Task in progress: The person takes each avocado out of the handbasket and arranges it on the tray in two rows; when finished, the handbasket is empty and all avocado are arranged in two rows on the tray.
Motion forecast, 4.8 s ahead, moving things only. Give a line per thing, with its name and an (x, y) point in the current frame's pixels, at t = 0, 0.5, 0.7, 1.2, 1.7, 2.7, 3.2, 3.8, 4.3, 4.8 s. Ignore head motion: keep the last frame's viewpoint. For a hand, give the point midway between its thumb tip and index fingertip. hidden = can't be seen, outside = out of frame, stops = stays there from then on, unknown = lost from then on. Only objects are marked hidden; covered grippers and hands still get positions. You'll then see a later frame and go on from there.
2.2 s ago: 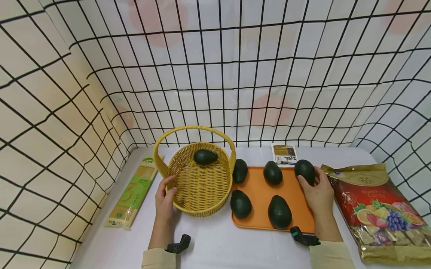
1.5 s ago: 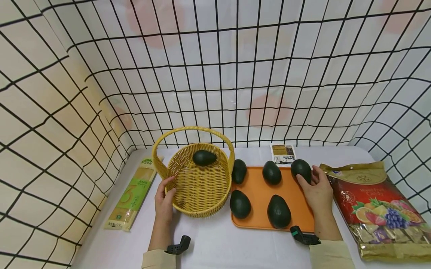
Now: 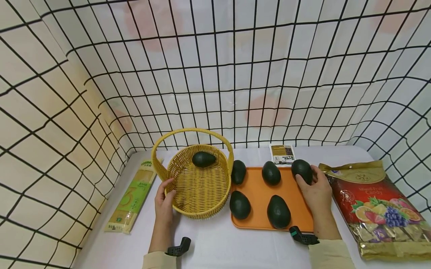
right hand: (308, 169) (314, 164) (317, 161) (300, 159) (271, 169) (211, 187) (199, 178) (192, 163) (193, 156) (200, 158)

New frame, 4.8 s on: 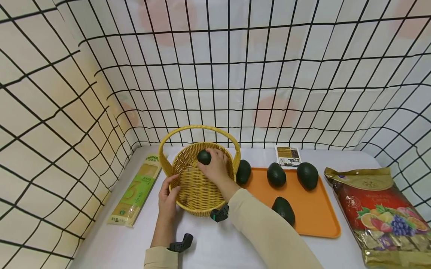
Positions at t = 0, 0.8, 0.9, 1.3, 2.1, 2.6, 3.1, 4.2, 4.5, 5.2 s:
dark green avocado: (205, 157) (202, 158) (202, 158) (201, 158) (201, 160) (201, 163) (198, 160) (195, 159) (196, 163) (204, 169)
right hand: (205, 156) (209, 155) (209, 155) (206, 157) (205, 158) (203, 161) (201, 158) (198, 157) (199, 162) (206, 167)

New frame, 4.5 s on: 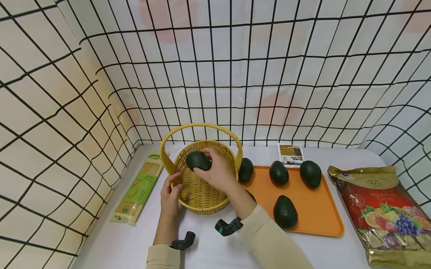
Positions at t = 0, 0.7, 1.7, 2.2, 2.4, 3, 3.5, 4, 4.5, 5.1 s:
dark green avocado: (198, 161) (206, 168) (228, 174) (247, 176) (258, 176) (292, 178) (314, 189) (322, 202) stops
right hand: (201, 160) (208, 165) (230, 170) (248, 172) (259, 173) (293, 174) (314, 183) (323, 195) (321, 200) (322, 197)

